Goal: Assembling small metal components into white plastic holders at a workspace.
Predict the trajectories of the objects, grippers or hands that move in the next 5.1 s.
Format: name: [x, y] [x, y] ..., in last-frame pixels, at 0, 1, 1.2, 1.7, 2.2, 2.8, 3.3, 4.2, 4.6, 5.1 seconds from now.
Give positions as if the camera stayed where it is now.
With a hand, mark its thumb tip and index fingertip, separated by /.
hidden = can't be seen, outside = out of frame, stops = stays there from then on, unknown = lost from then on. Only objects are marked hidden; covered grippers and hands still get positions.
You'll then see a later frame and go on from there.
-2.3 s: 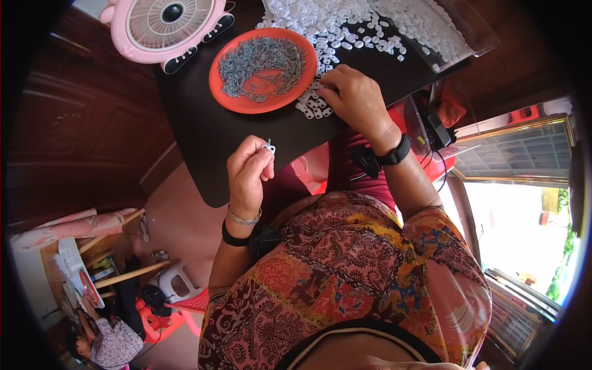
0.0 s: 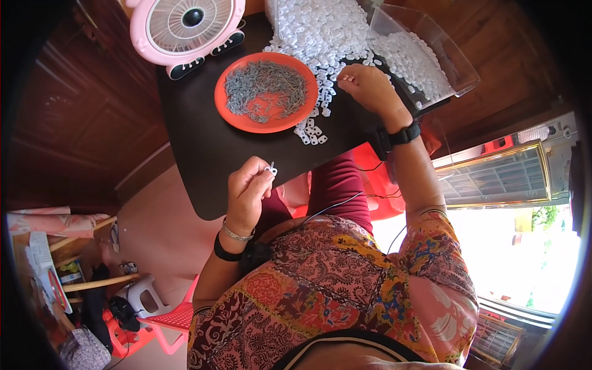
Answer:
white two-hole plastic insert: [272, 171] [276, 171] [276, 171] [277, 170] [276, 169] [213, 163] [225, 153] [224, 156] [218, 151] [225, 153]
small metal spring: [273, 165] [277, 165] [277, 165] [277, 164] [277, 164] [211, 158] [225, 147] [224, 150] [218, 144] [224, 148]
left hand: [267, 171]/[268, 181] [274, 171]/[273, 180] [274, 172]/[273, 181] [274, 171]/[273, 181] [274, 171]/[273, 180] [214, 163]/[219, 172] [225, 154]/[221, 158] [222, 157]/[221, 164] [217, 153]/[215, 157] [223, 154]/[220, 158]
right hand: [343, 81]/[344, 78] [323, 67]/[318, 63] [322, 68]/[315, 64] [331, 69]/[326, 69] [320, 72]/[321, 68] [354, 96]/[350, 90] [346, 88]/[346, 82] [344, 94]/[347, 84] stops

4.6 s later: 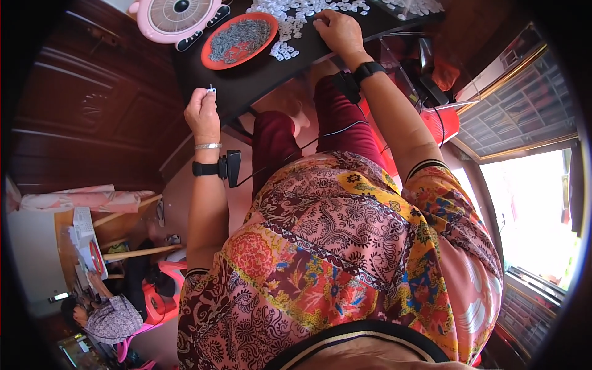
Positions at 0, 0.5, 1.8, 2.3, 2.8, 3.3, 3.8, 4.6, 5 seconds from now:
white two-hole plastic insert: [212, 92] [217, 91] [221, 97] [221, 100] [224, 87] [243, 76] [246, 80] stops
small metal spring: [211, 86] [216, 87] [220, 93] [219, 95] [224, 82] [244, 71] [246, 76] hidden hidden
white oval plastic housing: hidden hidden [323, 27] [312, 27] [253, 49] [245, 57] [243, 67] [245, 73] [245, 79]
left hand: [211, 93]/[211, 97] [214, 91]/[214, 97] [219, 97]/[222, 105] [218, 101]/[222, 108] [221, 87]/[224, 97] [243, 77]/[242, 87] [244, 80]/[244, 92] [243, 78]/[247, 88] [238, 80]/[241, 96]
right hand: [315, 22]/[317, 17] [319, 25]/[322, 19] [325, 28]/[323, 21] [316, 26]/[313, 23] [259, 44]/[250, 44] [252, 56]/[242, 52] [251, 66]/[241, 63] [250, 81]/[241, 69] [246, 90]/[241, 73]

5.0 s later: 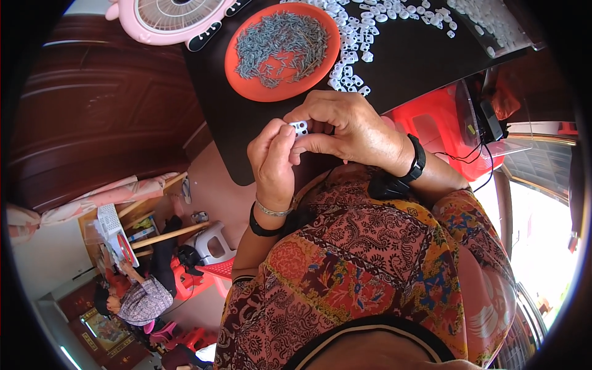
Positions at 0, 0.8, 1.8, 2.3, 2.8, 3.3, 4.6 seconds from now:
white two-hole plastic insert: hidden hidden hidden hidden [295, 114] [297, 118] [290, 128]
left hand: [287, 125]/[292, 146] [287, 133]/[297, 154] [292, 134]/[301, 149] [298, 132]/[305, 145] [300, 117]/[311, 128] [295, 122]/[304, 131] [287, 127]/[295, 140]
right hand: [300, 147]/[293, 122] [301, 149]/[297, 131] [372, 29]/[377, 25] [373, 33]/[376, 28] [304, 107]/[297, 108] [308, 121]/[300, 115] [308, 74]/[302, 68]

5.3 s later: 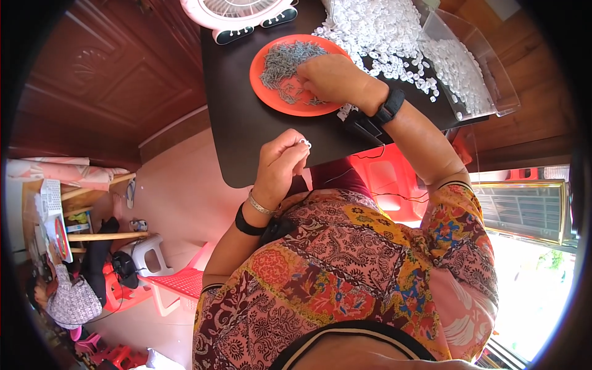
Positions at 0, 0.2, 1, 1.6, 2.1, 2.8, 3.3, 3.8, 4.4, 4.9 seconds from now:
small metal spring: hidden hidden [313, 143] [305, 140] [298, 138] [301, 139] [304, 138] [315, 134] [309, 135] [304, 138]
white oval plastic housing: hidden hidden hidden hidden hidden hidden hidden [346, 117] [313, 143] [314, 131]
left hand: [303, 145]/[305, 155] [302, 144]/[305, 154] [307, 148]/[305, 161] [308, 154]/[306, 166] [292, 143]/[293, 156] [296, 144]/[296, 157] [299, 144]/[299, 156] [309, 136]/[310, 151] [300, 139]/[304, 152] [298, 146]/[298, 158]
right hand: [307, 83]/[309, 80] [309, 73]/[313, 70] [316, 135]/[316, 145] [312, 149]/[318, 152] [392, 82]/[392, 78] [373, 76]/[375, 72] [377, 79]/[380, 75] [354, 115]/[346, 109] [319, 143]/[316, 138] [321, 128]/[317, 126]

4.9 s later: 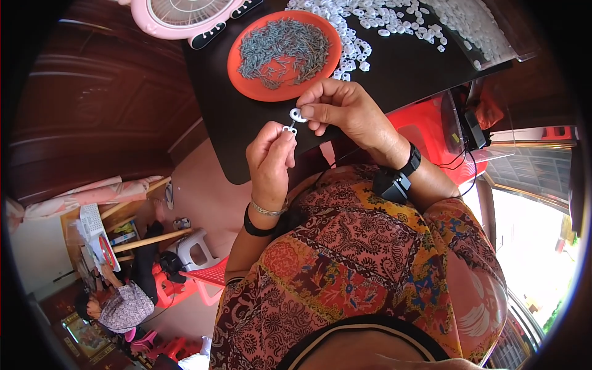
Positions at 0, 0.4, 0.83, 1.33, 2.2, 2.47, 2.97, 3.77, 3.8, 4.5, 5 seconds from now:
white oval plastic housing: [298, 115] [295, 120] [290, 123] [293, 123] [294, 133] hidden hidden hidden hidden hidden hidden
left hand: [288, 133]/[290, 145] [290, 132]/[292, 146] [285, 130]/[292, 144] [286, 129]/[297, 139] [281, 131]/[291, 147] [283, 130]/[292, 150] [279, 133]/[296, 144] [288, 133]/[301, 143] [288, 133]/[302, 143] [298, 128]/[306, 139] [288, 125]/[297, 133]
right hand: [305, 110]/[301, 108] [304, 118]/[298, 113] [298, 133]/[290, 120] [300, 139]/[294, 121] [296, 147]/[291, 131] [298, 146]/[294, 133] [392, 7]/outside [362, 42]/[366, 37] [362, 41]/[365, 36] [316, 130]/[310, 124] [307, 135]/[296, 126]

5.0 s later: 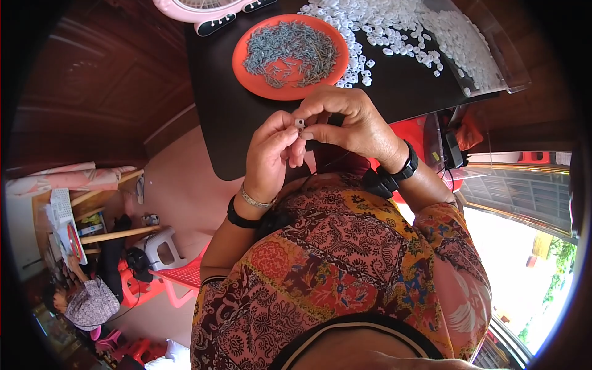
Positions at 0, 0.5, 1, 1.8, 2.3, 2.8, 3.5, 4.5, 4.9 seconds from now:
white two-hole plastic insert: [300, 123] [290, 132] [287, 131] [287, 130] [286, 130] [281, 127] [288, 128] stops
small metal spring: hidden hidden hidden hidden hidden [289, 112] [293, 124] stops
left hand: [291, 125]/[297, 134] [288, 130]/[294, 142] [283, 130]/[290, 140] [284, 130]/[290, 140] [281, 128]/[288, 139] [279, 126]/[283, 136] [288, 129]/[289, 139] stops
right hand: [308, 138]/[300, 127] [308, 121]/[300, 112] [294, 67]/[296, 65] [298, 65]/[301, 64] [306, 50]/[299, 43] [298, 107]/[294, 111] [296, 117]/[297, 124] [331, 87]/[331, 85] [386, 53]/[387, 48]

